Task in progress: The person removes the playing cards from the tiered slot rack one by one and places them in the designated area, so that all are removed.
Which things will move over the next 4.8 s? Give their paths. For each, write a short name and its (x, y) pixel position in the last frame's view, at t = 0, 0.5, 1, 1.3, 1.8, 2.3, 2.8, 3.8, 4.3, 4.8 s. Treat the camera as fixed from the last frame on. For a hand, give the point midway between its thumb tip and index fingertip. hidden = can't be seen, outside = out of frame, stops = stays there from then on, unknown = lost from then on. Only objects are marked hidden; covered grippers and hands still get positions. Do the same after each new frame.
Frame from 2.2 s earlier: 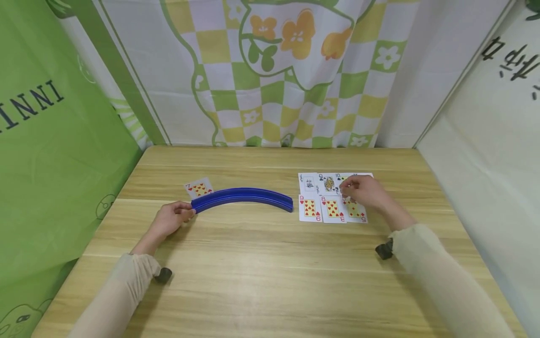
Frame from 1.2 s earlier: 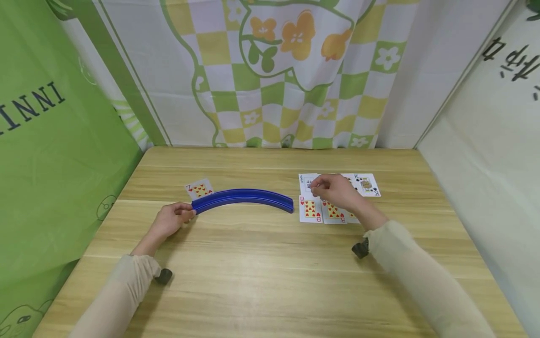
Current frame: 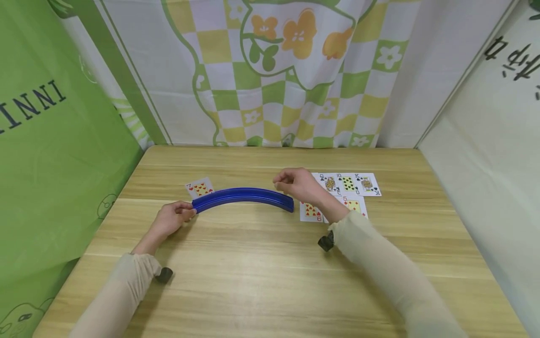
seven of hearts playing card: (201, 190) (201, 190) (201, 190) (201, 190) (201, 190) (201, 190) (201, 191) (209, 185) (226, 186) (240, 182)
right hand: (278, 184) (264, 184) (250, 183) (245, 183) (234, 182) (222, 181) (214, 182) (221, 174) (235, 171) (249, 168)

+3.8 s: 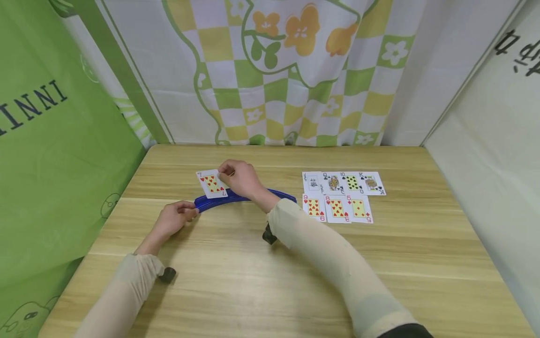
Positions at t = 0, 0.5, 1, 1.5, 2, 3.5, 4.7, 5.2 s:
seven of hearts playing card: (212, 184) (228, 185) (242, 181) (254, 180) (265, 179) (305, 179) (341, 183) (359, 187)
left hand: (202, 208) (201, 208) (202, 208) (202, 207) (202, 208) (198, 197) (210, 179) (209, 174)
right hand: (223, 174) (237, 171) (251, 167) (262, 166) (274, 166) (316, 166) (355, 170) (372, 174)

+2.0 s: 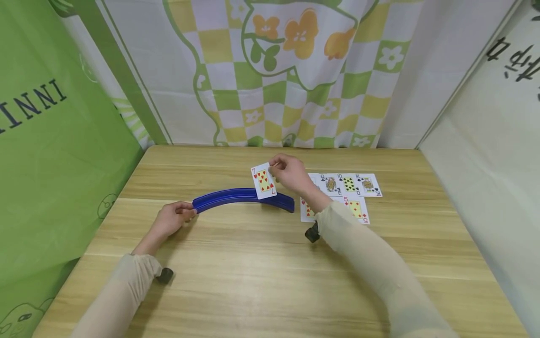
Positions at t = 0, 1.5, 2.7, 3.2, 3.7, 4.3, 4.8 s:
seven of hearts playing card: (263, 180) (303, 180) (339, 184) (356, 188) (370, 199) (377, 206) (378, 211)
left hand: (200, 209) (197, 197) (208, 180) (207, 175) (207, 168) (207, 161) (208, 157)
right hand: (272, 167) (314, 167) (352, 172) (369, 176) (382, 185) (388, 192) (389, 198)

